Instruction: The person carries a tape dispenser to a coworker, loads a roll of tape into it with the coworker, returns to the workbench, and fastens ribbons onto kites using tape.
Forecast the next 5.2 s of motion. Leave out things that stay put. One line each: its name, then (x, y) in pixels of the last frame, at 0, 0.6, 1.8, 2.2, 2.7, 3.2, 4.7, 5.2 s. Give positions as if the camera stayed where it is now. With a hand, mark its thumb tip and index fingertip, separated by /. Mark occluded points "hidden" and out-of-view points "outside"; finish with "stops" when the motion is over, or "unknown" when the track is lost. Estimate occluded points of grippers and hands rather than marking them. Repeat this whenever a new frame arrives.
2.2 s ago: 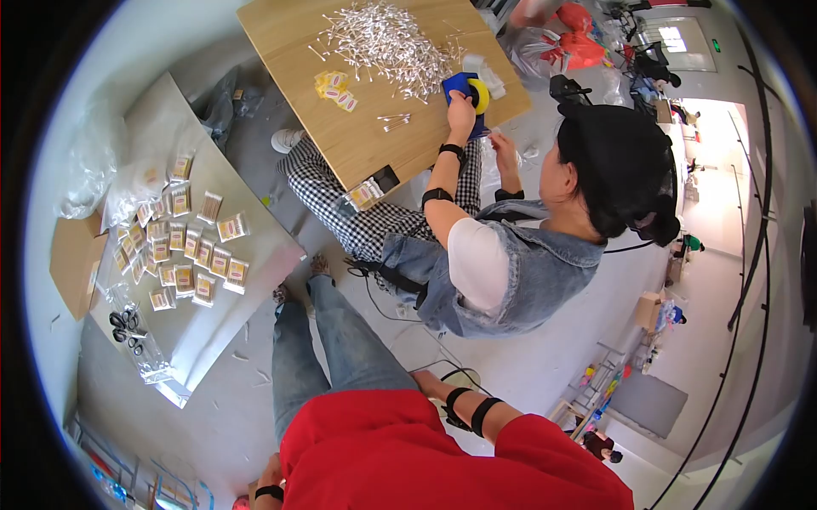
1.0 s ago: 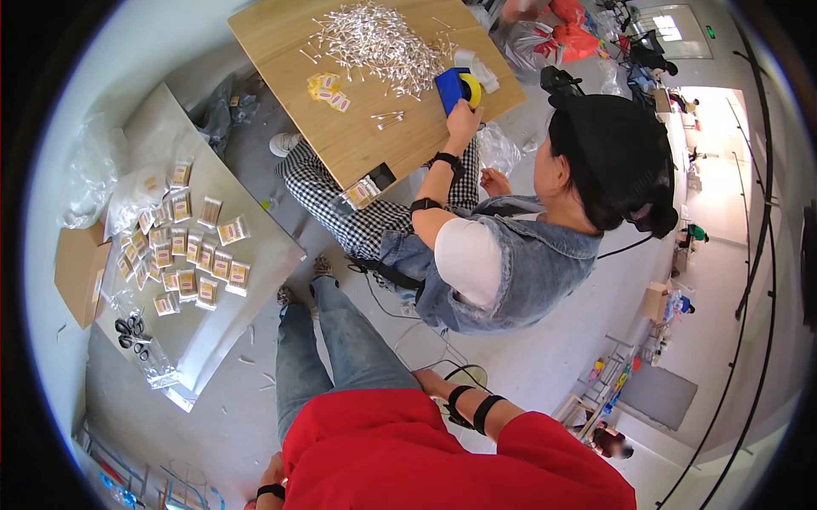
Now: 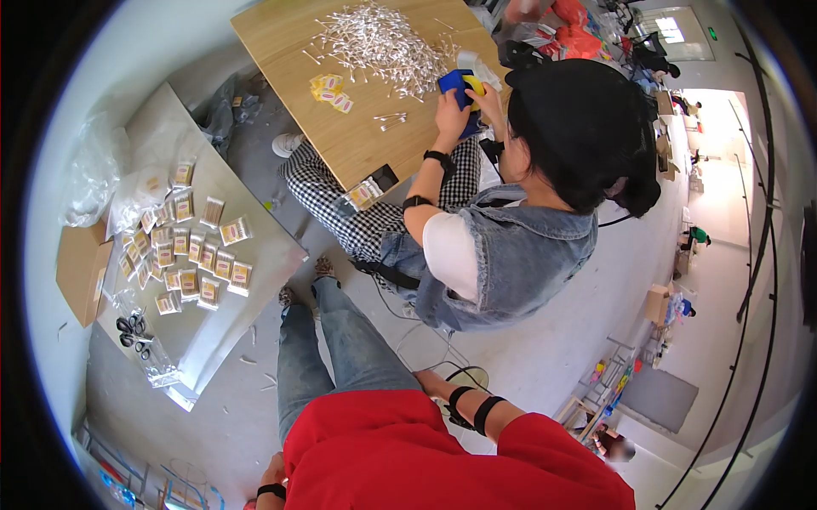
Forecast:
left hand: (297, 455)/(292, 460) (298, 455)/(291, 455) (287, 455)/(279, 455) (282, 454)/(274, 455) (282, 454)/(274, 454) (284, 456)/(276, 457) (287, 453)/(279, 456) (290, 456)/(283, 459)

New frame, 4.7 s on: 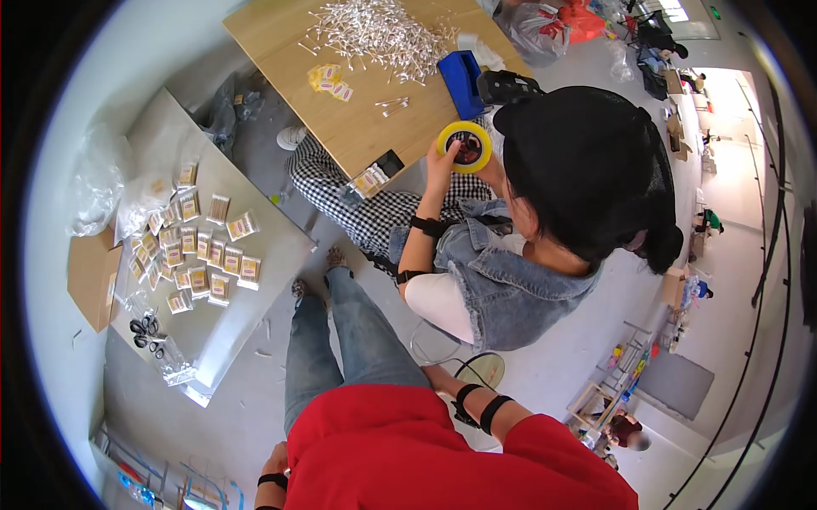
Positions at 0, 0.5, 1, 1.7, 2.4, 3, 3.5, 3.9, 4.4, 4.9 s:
left hand: (300, 445)/(293, 449) (304, 448)/(296, 452) (303, 446)/(296, 449) (303, 448)/(296, 450) (296, 442)/(287, 441) (295, 444)/(287, 443) (298, 447)/(290, 445) (293, 446)/(286, 443) (274, 431)/(265, 426) (274, 426)/(266, 420)

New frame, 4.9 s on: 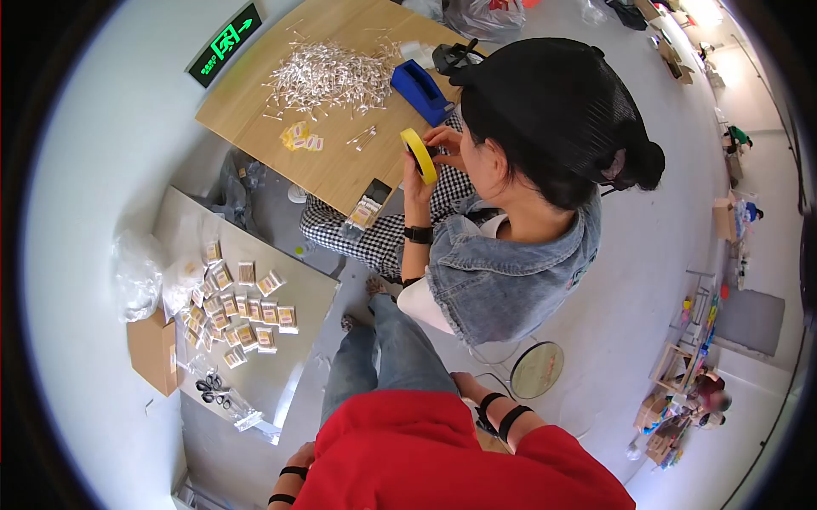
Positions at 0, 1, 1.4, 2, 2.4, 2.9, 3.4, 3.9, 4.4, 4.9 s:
left hand: (325, 447)/(320, 444) (329, 448)/(325, 443) (331, 449)/(328, 444) (335, 451)/(331, 449) (335, 449)/(331, 449) (341, 453)/(335, 450) (345, 455)/(340, 455) (345, 455)/(341, 457) (346, 454)/(342, 455) (356, 461)/(352, 462)

